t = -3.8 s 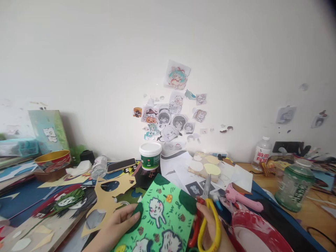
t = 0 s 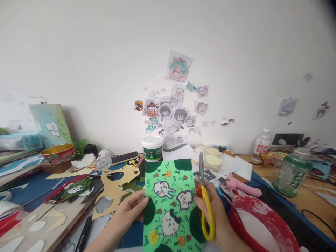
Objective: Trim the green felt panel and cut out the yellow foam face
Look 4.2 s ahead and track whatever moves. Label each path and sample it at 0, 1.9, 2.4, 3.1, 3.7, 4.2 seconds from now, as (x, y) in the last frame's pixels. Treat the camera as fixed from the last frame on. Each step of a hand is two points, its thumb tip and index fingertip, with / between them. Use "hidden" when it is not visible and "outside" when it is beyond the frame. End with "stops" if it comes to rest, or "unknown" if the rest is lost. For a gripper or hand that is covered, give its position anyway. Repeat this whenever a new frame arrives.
green felt panel with cartoon animals: (172, 209) (169, 213) (170, 215) (149, 191) (145, 188) (137, 185)
scissors with red and yellow handles: (203, 194) (207, 199) (208, 196) (204, 193) (200, 197) (193, 202)
left hand: (153, 196)/(157, 192) (157, 216)/(160, 195) (159, 232)/(163, 194) (145, 187)/(136, 186) (139, 187)/(128, 185) (132, 186)/(121, 182)
right hand: (195, 189)/(197, 180) (194, 199)/(196, 186) (197, 196)/(197, 187) (191, 195)/(196, 184) (186, 203)/(190, 189) (184, 215)/(184, 191)

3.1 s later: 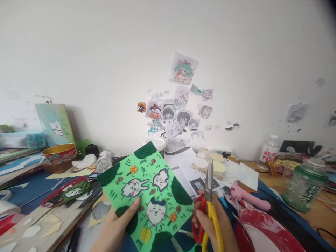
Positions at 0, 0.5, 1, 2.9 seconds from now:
green felt panel with cartoon animals: (149, 198) (144, 194) (137, 191) hidden
scissors with red and yellow handles: (208, 204) (203, 208) (196, 214) (205, 213)
left hand: (145, 195)/(135, 191) (138, 194)/(127, 190) (131, 193)/(120, 187) unknown
right hand: (193, 206)/(199, 192) (188, 214)/(192, 198) (186, 228)/(186, 201) (197, 212)/(194, 201)

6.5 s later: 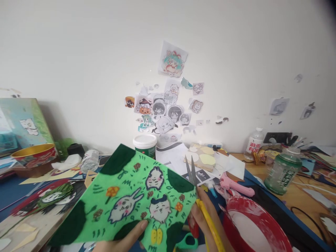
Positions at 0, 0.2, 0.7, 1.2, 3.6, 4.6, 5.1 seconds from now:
green felt panel with cartoon animals: hidden hidden (136, 193) (155, 205) (130, 170) (134, 171) (136, 173)
scissors with red and yellow handles: (198, 199) (198, 199) (198, 198) (198, 198) (188, 210) stops

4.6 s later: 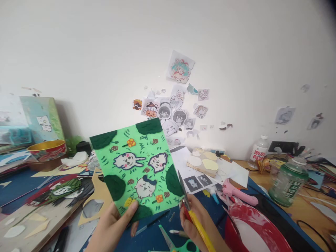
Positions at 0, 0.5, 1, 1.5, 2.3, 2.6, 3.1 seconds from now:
green felt panel with cartoon animals: (139, 170) (142, 172) (140, 173) (145, 178) (143, 172) stops
left hand: (142, 200)/(132, 225) (143, 203)/(132, 227) (139, 204)/(129, 234) (142, 207)/(132, 224) (140, 205)/(130, 220) (141, 205)/(130, 226) (140, 204)/(134, 211)

